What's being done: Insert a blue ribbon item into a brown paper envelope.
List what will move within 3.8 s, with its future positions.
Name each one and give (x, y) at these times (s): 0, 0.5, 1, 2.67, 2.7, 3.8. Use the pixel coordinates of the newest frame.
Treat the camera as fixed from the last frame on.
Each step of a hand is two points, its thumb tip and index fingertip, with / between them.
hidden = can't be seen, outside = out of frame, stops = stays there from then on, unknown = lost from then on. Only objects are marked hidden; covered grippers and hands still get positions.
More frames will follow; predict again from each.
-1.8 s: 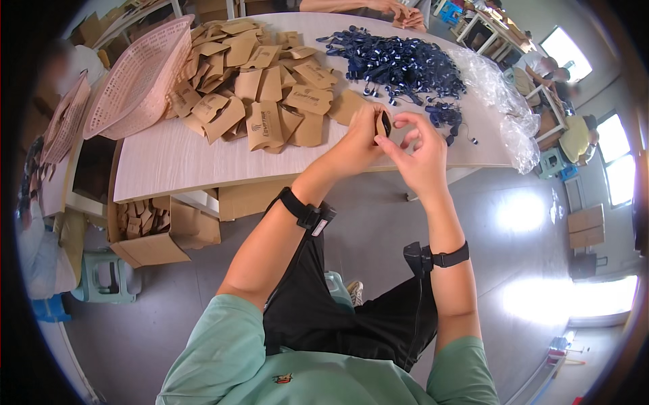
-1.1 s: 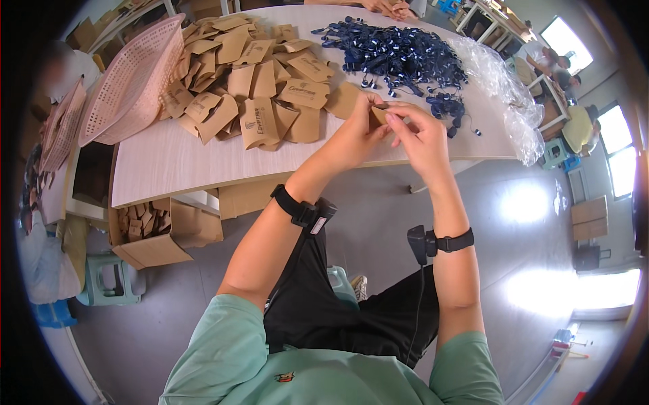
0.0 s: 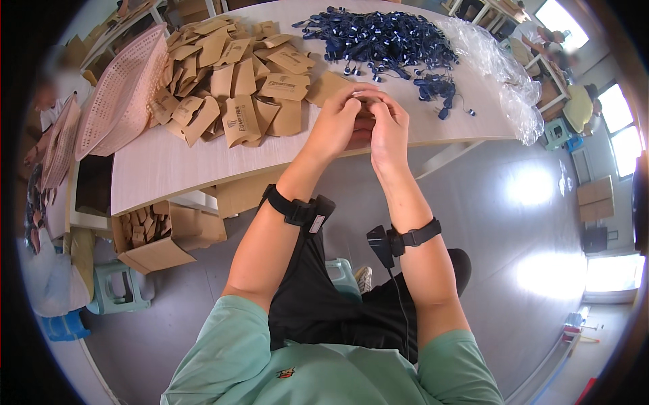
brown paper envelope: (363, 107) (365, 110) (356, 192) (335, 215) (341, 216) (341, 227)
left hand: (357, 103)/(379, 92) (364, 118)/(375, 91) (370, 205)/(380, 164) (332, 226)/(347, 199) (330, 217)/(347, 188) (334, 208)/(369, 201)
right hand: (375, 102)/(358, 97) (384, 104)/(376, 92) (371, 196)/(375, 188) (357, 224)/(363, 214) (355, 225)/(362, 211) (368, 211)/(383, 179)

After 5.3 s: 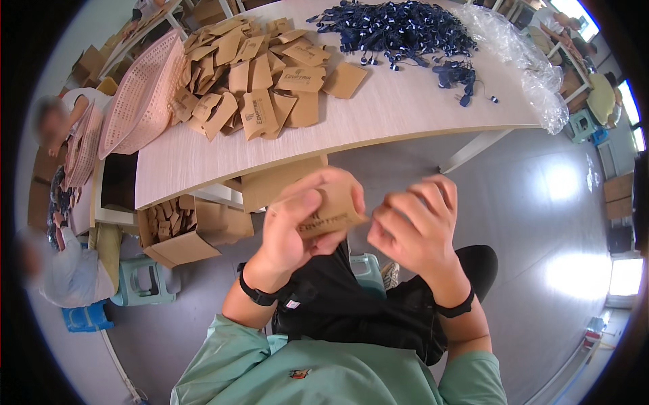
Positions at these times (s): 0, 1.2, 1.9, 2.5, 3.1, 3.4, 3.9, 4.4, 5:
brown paper envelope: (331, 211) (353, 240) (248, 216) (179, 150) stops
brown paper envelope: (344, 80) (344, 80) (344, 80) (339, 89) (325, 186) (304, 206) (286, 229) (297, 225) (371, 243)
blue ribbon-like earphone bundle: (467, 94) (467, 94) (467, 94) (467, 94) (467, 94) (467, 94) (490, 78) (462, 159) (413, 236)
left hand: (313, 189)/(353, 190) (366, 237)/(375, 214) (200, 201)/(254, 193) (186, 151)/(171, 134) (312, 216)/(316, 175) (303, 207)/(313, 193) (283, 223)/(296, 216) (303, 232)/(317, 200) (388, 248)/(387, 231)
right hand: (392, 217)/(389, 217) (387, 222)/(394, 216) (358, 207)/(358, 204) (345, 118)/(343, 84) (340, 198)/(339, 174) (403, 126)/(408, 125) (493, 76)/(490, 78) (468, 168)/(473, 151) (408, 241)/(407, 225)

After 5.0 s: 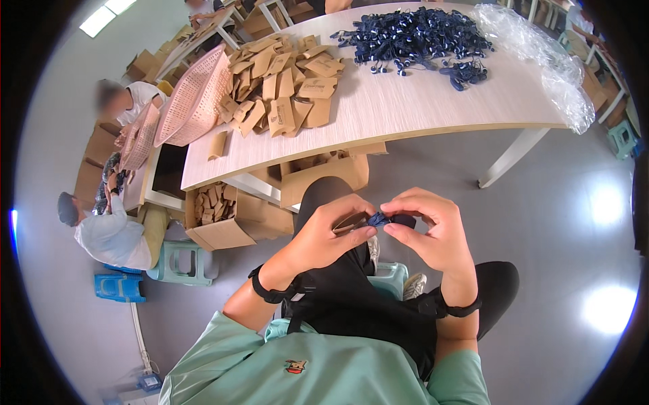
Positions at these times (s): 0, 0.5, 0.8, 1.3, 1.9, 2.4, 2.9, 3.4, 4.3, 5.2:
brown paper envelope: (351, 223) (359, 216) (350, 221) (325, 232) (347, 224) (350, 237) (347, 223) (364, 209) (377, 234) (409, 245)
blue ribbon-like earphone bundle: (390, 220) (402, 207) (382, 211) (349, 217) (363, 200) (376, 207) (381, 198) (392, 196) (405, 214) (452, 227)
left hand: (374, 234)/(375, 217) (373, 224)/(371, 208) (366, 215)/(371, 210) (348, 217)/(353, 216) (350, 193)/(355, 197) (367, 204)/(373, 212) (367, 202)/(371, 199) (377, 207)/(375, 190) (386, 228)/(389, 211) (412, 240)/(427, 225)
right hand: (392, 228)/(387, 209) (404, 208)/(403, 194) (389, 218)/(390, 211) (361, 225)/(360, 220) (361, 216)/(354, 213) (412, 192)/(395, 195) (401, 199)/(397, 201) (383, 205)/(398, 203) (385, 216)/(390, 204) (480, 207)/(442, 225)

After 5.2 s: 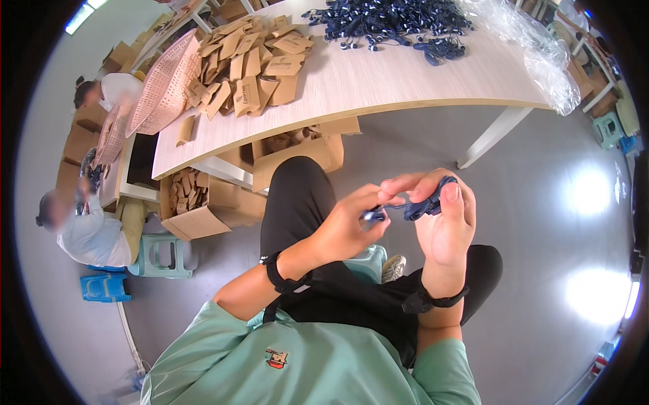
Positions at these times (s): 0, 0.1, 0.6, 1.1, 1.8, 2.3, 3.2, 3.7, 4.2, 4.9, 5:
brown paper envelope: (378, 224) (381, 225) (372, 234) (362, 244) (359, 240) (348, 227) (340, 223) (350, 217) (348, 220) (325, 166) (313, 140)
blue ribbon-like earphone bundle: (426, 204) (421, 205) (426, 204) (422, 205) (412, 200) (404, 199) (398, 219) (399, 204) (380, 202) (330, 161) (322, 136)
left hand: (385, 219)/(400, 203) (393, 237)/(403, 215) (378, 238)/(393, 234) (373, 223)/(387, 218) (356, 224)/(383, 218) (365, 228)/(380, 217) (358, 225)/(365, 213) (364, 227)/(371, 214) (372, 230)/(377, 213) (349, 181)/(359, 163) (342, 154)/(349, 133)
right hand: (455, 180)/(413, 201) (447, 179)/(405, 201) (457, 181)/(413, 200) (458, 174)/(417, 202) (438, 173)/(405, 195) (406, 190)/(383, 201) (373, 229)/(372, 220) (384, 214)/(371, 203) (380, 197)/(354, 191) (326, 170)/(311, 139) (330, 146)/(319, 121)

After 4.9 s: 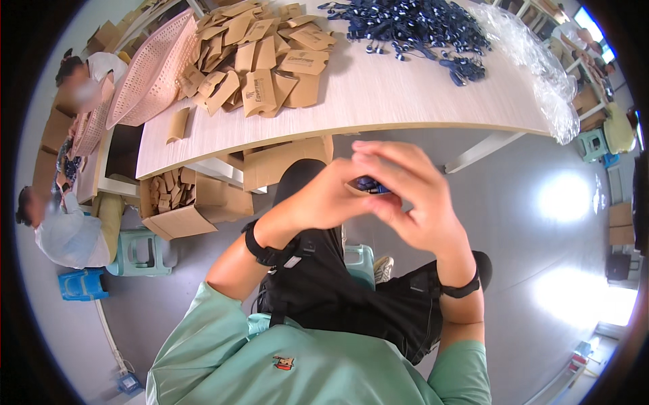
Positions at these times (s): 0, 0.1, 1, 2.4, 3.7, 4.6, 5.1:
brown paper envelope: (360, 187) (350, 158) (331, 103) (340, 86) (356, 131) (343, 165) (339, 184)
blue ribbon-like earphone bundle: (371, 185) (361, 155) (333, 99) (342, 75) hidden hidden hidden
left hand: (387, 206)/(396, 188) (377, 176)/(389, 155) (356, 111)/(361, 102) (349, 94)/(346, 73) (358, 150)/(371, 102) (327, 173)/(345, 125) (330, 163)/(350, 137)
right hand: (369, 196)/(360, 164) (372, 169)/(367, 143) (337, 107)/(343, 95) (345, 78)/(351, 74) (358, 134)/(364, 126) (353, 174)/(361, 163) (367, 177)/(364, 173)

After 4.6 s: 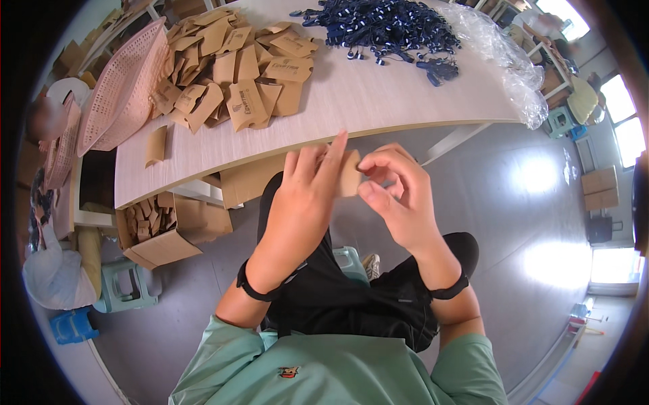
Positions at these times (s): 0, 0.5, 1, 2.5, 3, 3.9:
brown paper envelope: (348, 174) (348, 193) (343, 211) (376, 257) (374, 265) (350, 248)
left hand: (328, 183)/(346, 135) (340, 173)/(351, 146) (322, 193)/(368, 176) (384, 245)/(389, 215) (390, 257)/(388, 224) (362, 252)/(380, 226)
right hand: (360, 182)/(366, 170) (375, 183)/(369, 180) (375, 191)/(369, 171) (398, 238)/(405, 231) (395, 251)/(401, 246) (389, 235)/(391, 237)

